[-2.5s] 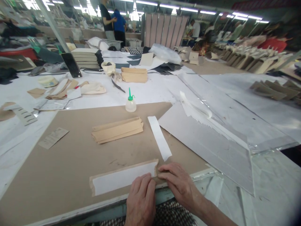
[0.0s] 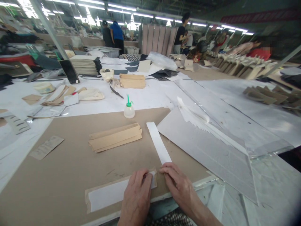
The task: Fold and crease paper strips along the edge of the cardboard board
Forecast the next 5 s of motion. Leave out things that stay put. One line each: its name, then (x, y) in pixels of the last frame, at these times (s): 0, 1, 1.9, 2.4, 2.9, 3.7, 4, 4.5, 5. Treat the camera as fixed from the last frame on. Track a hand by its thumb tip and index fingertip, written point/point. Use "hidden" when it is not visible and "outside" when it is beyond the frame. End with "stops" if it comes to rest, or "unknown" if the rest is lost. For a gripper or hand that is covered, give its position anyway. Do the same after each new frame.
white strip with tan folded edges: (121, 191) (122, 192) (123, 191) (121, 188) (126, 187) stops
left hand: (147, 182)/(153, 177) (148, 182)/(154, 176) (146, 179)/(150, 175) (89, 186)/(92, 183) (87, 190)/(90, 182) (84, 208)/(85, 209) (82, 214)/(88, 206) (79, 218)/(89, 203) (79, 220)/(92, 205)
right hand: (168, 175)/(160, 174) (163, 181)/(152, 176) (172, 178)/(162, 178) (120, 206)/(108, 206) (118, 204)/(106, 201) (108, 210)/(88, 210) (106, 211)/(89, 210) (105, 211)/(88, 211) (108, 210)/(91, 209)

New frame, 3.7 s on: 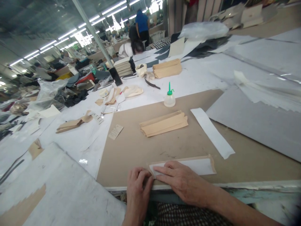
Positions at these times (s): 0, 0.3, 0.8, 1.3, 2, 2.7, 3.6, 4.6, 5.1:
left hand: (149, 177)/(150, 178) (150, 181)/(153, 177) (149, 183)/(153, 175) (149, 184)/(155, 176) (147, 180)/(153, 175) (147, 180)/(154, 171) (150, 168)/(152, 165) (150, 173)/(153, 169) (150, 169)/(152, 167)
right hand: (170, 183)/(155, 179) (169, 183)/(156, 179) (168, 184)/(155, 180) (170, 184)/(156, 179) (167, 185)/(155, 177) (164, 182)/(154, 172) stops

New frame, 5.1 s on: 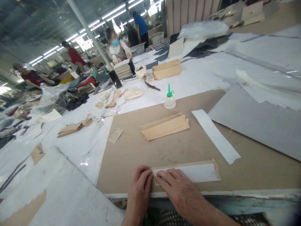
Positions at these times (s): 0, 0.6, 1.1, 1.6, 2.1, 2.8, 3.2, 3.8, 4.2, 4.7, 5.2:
white strip with tan folded edges: (186, 173) (186, 173) (185, 175) (178, 183) (170, 182) (172, 182) (171, 182) (172, 182) (173, 181) (176, 183) (183, 183)
left hand: (150, 176)/(153, 173) (151, 185)/(156, 176) (153, 183)/(148, 169) (152, 187)/(150, 172) (144, 179)/(145, 179) (144, 186)/(149, 179) (149, 178)/(151, 179) (153, 177)/(156, 175) (156, 186)/(156, 185) (160, 185)/(166, 177) (169, 180)/(172, 174)
right hand: (165, 188)/(155, 179) (166, 189)/(155, 179) (160, 182)/(157, 169) (161, 186)/(159, 179) (158, 177)/(155, 177) (161, 177)/(154, 178) (169, 175)/(163, 175) (161, 174)/(161, 176) (163, 178)/(161, 178) (178, 176)/(176, 177) (186, 175)/(183, 174)

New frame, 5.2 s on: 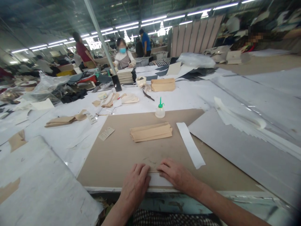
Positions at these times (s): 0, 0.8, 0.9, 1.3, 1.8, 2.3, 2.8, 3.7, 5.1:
left hand: (146, 176)/(150, 172) (153, 172)/(156, 172) (153, 174)/(157, 172) (155, 182)/(158, 172) (152, 182)/(157, 172) (167, 181)/(171, 175) (179, 180)/(182, 177) (182, 185)/(186, 176) (153, 181)/(157, 176)
right hand: (161, 173)/(159, 172) (163, 172)/(161, 172) (164, 173)/(160, 173) (164, 178)/(160, 174) (169, 178)/(166, 175) (177, 177)/(175, 175) (187, 179)/(184, 178) (197, 184)/(187, 173) (171, 188)/(162, 182)

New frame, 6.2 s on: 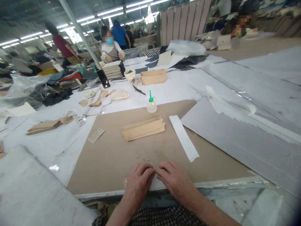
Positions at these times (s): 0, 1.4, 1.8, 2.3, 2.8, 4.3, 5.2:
left hand: (153, 174)/(156, 173) (148, 185)/(152, 174) (142, 181)/(145, 177) (142, 183)/(144, 182) (141, 184)/(141, 186) (151, 175)/(154, 170) (149, 173)/(152, 168)
right hand: (159, 174)/(156, 172) (160, 180)/(152, 174) (159, 178)/(151, 172) (158, 178)/(150, 172) (155, 180)/(148, 173) (169, 180)/(161, 175) (167, 186)/(161, 181)

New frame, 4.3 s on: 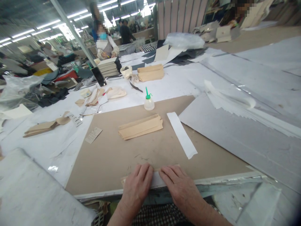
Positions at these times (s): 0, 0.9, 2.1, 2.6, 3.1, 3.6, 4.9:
left hand: (149, 174)/(152, 168) (147, 172)/(150, 167) (149, 169)/(150, 171) (151, 171)/(154, 171) (152, 175)/(154, 171) (147, 175)/(151, 170) (142, 187)/(143, 177)
right hand: (167, 179)/(159, 173) (165, 185)/(158, 180) (162, 185)/(157, 180) (162, 174)/(155, 169) (161, 173)/(155, 170) (161, 173)/(155, 169) (168, 178)/(158, 171)

